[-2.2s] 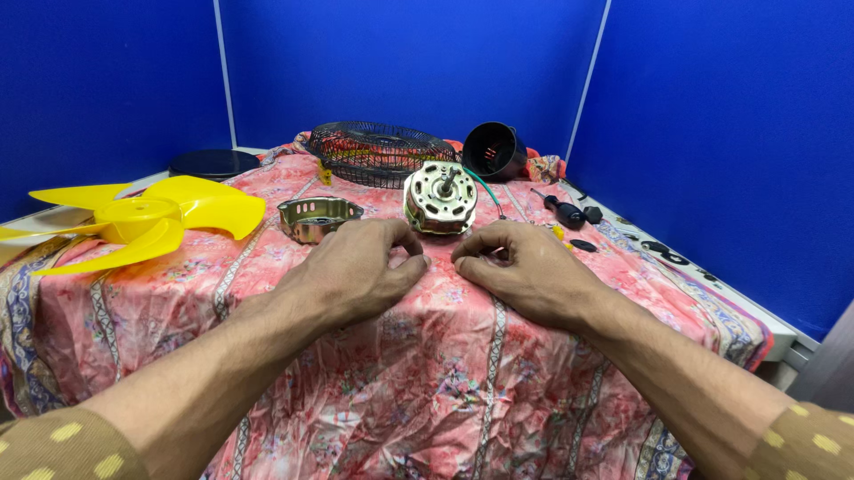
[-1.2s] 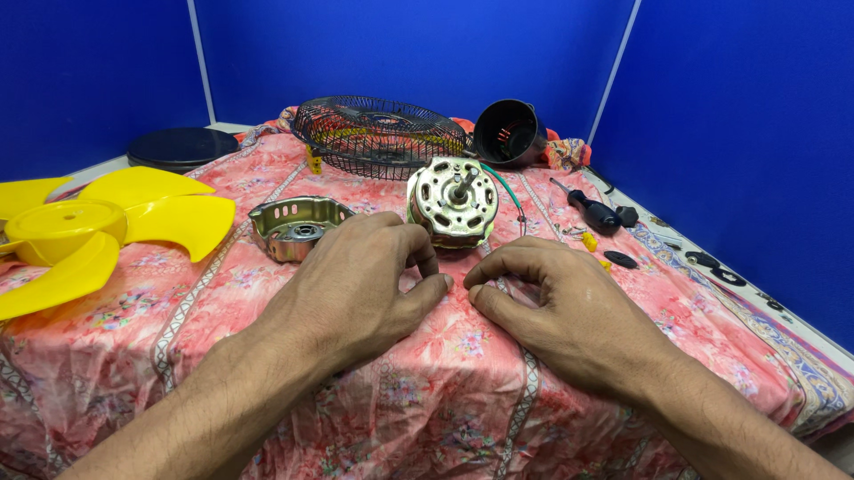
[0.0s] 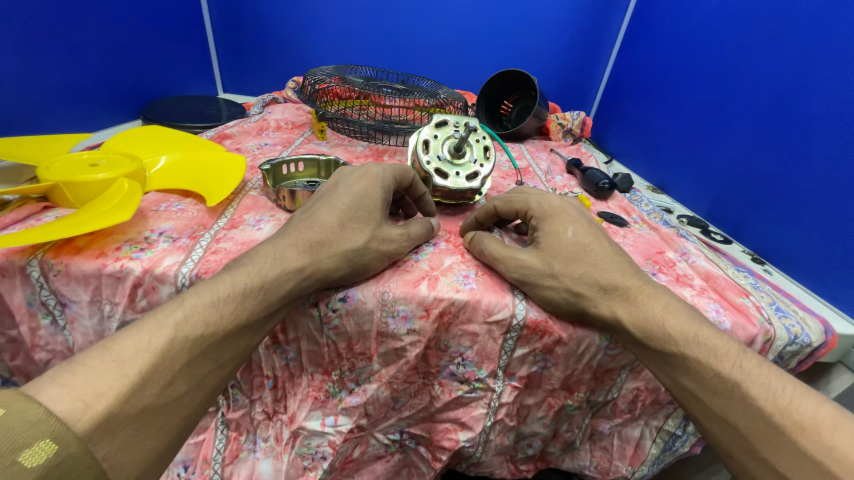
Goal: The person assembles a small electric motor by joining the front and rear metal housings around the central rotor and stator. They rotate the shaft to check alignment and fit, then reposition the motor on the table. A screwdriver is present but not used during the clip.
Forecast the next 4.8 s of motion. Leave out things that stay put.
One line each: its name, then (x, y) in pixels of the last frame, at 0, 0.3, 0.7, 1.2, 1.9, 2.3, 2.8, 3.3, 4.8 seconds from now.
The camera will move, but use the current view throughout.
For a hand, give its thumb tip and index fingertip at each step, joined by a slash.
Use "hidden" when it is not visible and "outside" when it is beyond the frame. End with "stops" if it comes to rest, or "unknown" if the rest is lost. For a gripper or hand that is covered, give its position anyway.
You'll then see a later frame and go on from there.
black-handled screwdriver: (582, 171) (582, 171) (582, 171) (580, 164) (577, 155) (587, 137) (600, 154) (514, 213) (456, 219)
brass-coloured motor end housing: (302, 180) (302, 180) (302, 180) (302, 180) (302, 180) (302, 180) (302, 180) (302, 180) (358, 137)
left hand: (428, 228)/(420, 215) (429, 229)/(420, 218) (431, 226)/(424, 218) (433, 225)/(423, 219) (434, 225)/(427, 217) (440, 223)/(435, 217) (439, 226)/(431, 221) (433, 238)/(426, 228) (408, 160)/(342, 122)
right hand: (473, 242)/(471, 235) (472, 245)/(469, 236) (470, 239)/(468, 228) (564, 155)/(572, 142) (585, 155)/(599, 151) (623, 142)/(587, 171) (624, 173)/(595, 201) (541, 231)/(536, 239) (495, 191)/(502, 197)

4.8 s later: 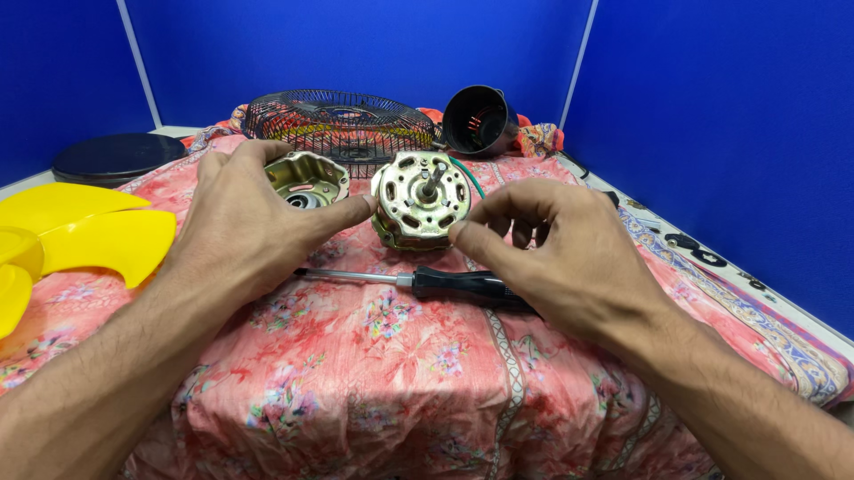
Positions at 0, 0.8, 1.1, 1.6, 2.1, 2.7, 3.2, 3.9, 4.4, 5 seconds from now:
electric motor with shaft and wires: (420, 200) (419, 200) (419, 197) (421, 192) (429, 191) (428, 192) (434, 196) (438, 203) (434, 203) (427, 201)
brass-coloured motor end housing: (304, 187) (314, 192) (322, 202) (316, 189) (311, 174) (316, 178) (309, 173) (321, 180) (335, 178) (349, 178)
left hand: (365, 208)/(287, 167) (365, 200)/(349, 195) (349, 209)/(330, 184) (326, 196)/(308, 171) (321, 175)/(313, 155) (325, 180)/(324, 162) (318, 174)/(306, 150) (286, 149)/(316, 148) (316, 143)/(332, 157) (335, 145)/(356, 157)
right hand: (467, 243)/(476, 242) (422, 265)/(420, 159) (420, 260)/(421, 156) (415, 245)/(423, 159) (421, 241)/(450, 130) (420, 239)/(429, 144) (426, 254)/(429, 141) (434, 255)/(444, 147) (427, 255)/(440, 161) (423, 253)/(448, 156)

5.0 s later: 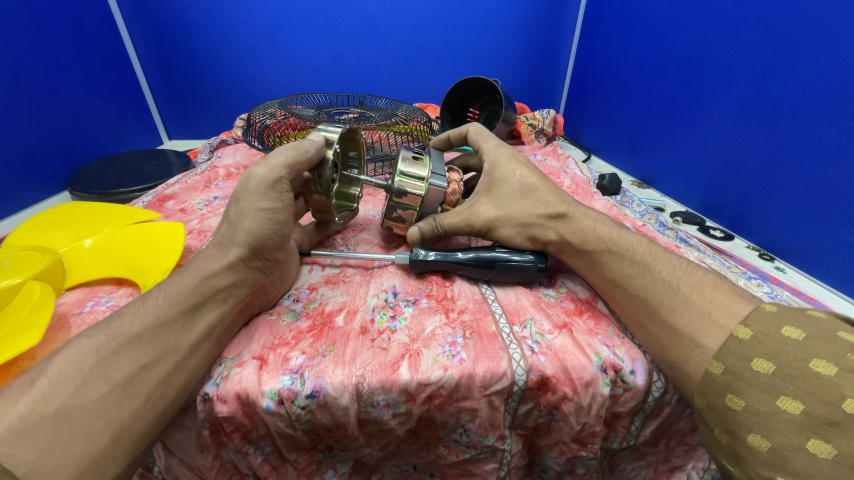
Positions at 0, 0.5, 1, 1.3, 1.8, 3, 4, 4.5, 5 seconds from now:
brass-coloured motor end housing: (336, 173) (357, 180) (366, 182) (368, 185) (371, 183) (377, 186) (380, 182) (366, 174) (367, 174)
left hand: (318, 140)/(342, 151) (356, 162)/(347, 135) (370, 178)/(352, 137) (372, 178)/(359, 142) (376, 180)/(368, 148) (385, 193)/(387, 155) (419, 220)/(374, 148) (390, 206)/(377, 161) (389, 201)/(384, 153)
right hand: (417, 244)/(437, 143) (416, 244)/(429, 145) (417, 244)/(428, 146) (418, 245)/(429, 145) (422, 242)/(430, 143) (423, 243)/(432, 144) (425, 230)/(435, 138) stops

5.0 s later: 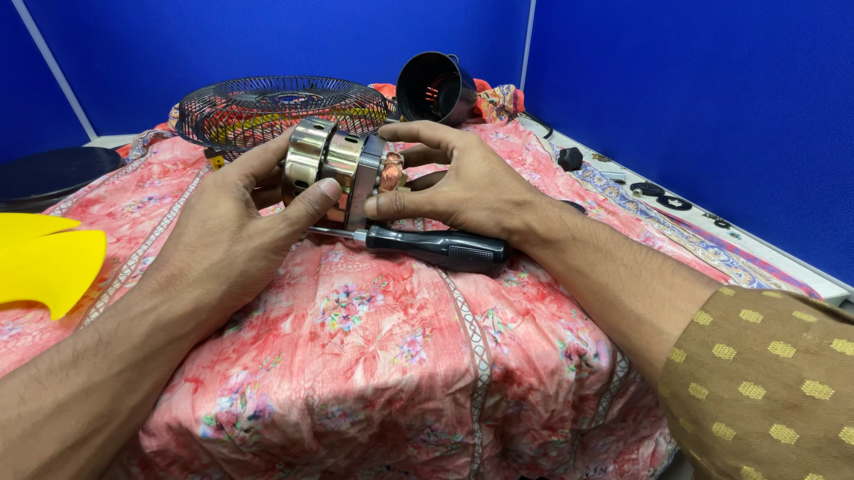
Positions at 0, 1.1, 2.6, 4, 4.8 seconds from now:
left hand: (334, 191)/(326, 139) (319, 165)/(308, 126) (306, 166)/(311, 130) (311, 179)/(301, 133) (312, 173)/(303, 134)
right hand: (377, 215)/(381, 130) (369, 216)/(367, 141) (374, 217)/(379, 140) (375, 216)/(378, 139) (377, 204)/(369, 131)

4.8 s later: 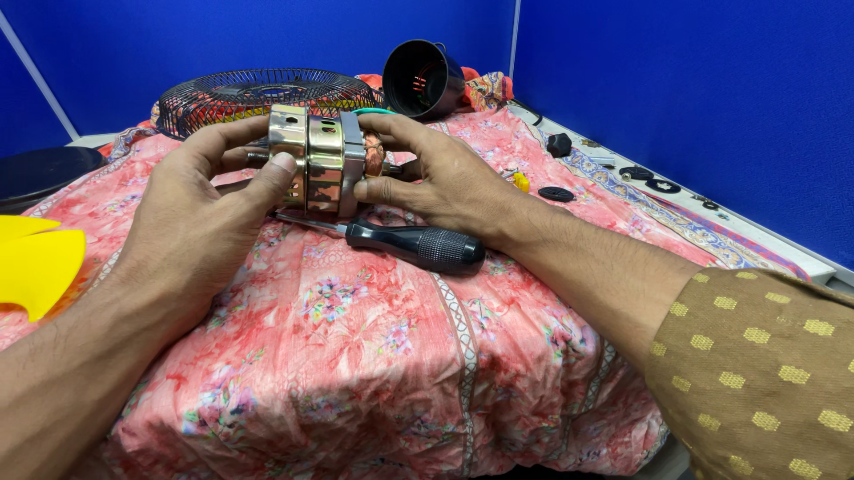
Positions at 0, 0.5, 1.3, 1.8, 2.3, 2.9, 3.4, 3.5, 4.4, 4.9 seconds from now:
brass-coloured motor end housing: (288, 155) (300, 144) (295, 148) (300, 147) (299, 148) (300, 143) (302, 142) (301, 143) (311, 144) (316, 144)
left hand: (290, 162)/(281, 123) (296, 159)/(274, 119) (298, 147)/(293, 120) (308, 167)/(285, 118) (313, 175)/(277, 112) (336, 176)/(281, 120) (353, 167)/(322, 143) (345, 170)/(301, 139) (344, 158)/(294, 126) (355, 175)/(291, 119)
right hand: (359, 193)/(349, 119) (356, 201)/(352, 126) (346, 205)/(329, 151) (355, 196)/(339, 135) (354, 196)/(335, 133) (355, 197)/(337, 127) (362, 193)/(340, 133) (361, 197)/(344, 126) (376, 179)/(342, 132) (387, 178)/(345, 135)

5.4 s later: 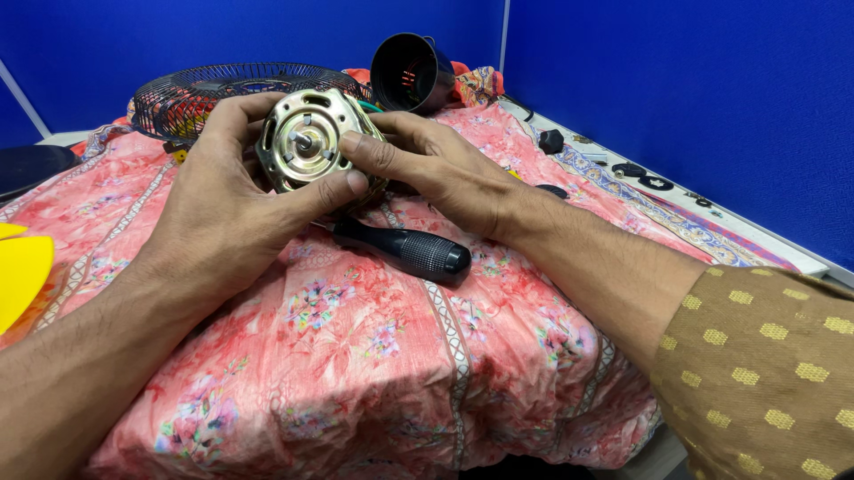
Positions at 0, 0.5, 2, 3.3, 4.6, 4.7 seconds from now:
brass-coloured motor end housing: (308, 141) (323, 143) (313, 157) (317, 166) stops
left hand: (353, 186)/(296, 104) (361, 194)/(278, 92) (344, 218)/(289, 106) (302, 173)/(329, 143) (348, 113)/(315, 117) (346, 128)/(296, 120)
right hand: (353, 147)/(343, 127) (354, 157)/(359, 130) (346, 197)/(347, 115) (342, 191)/(342, 106) (345, 202)/(345, 126) (348, 206)/(347, 126)

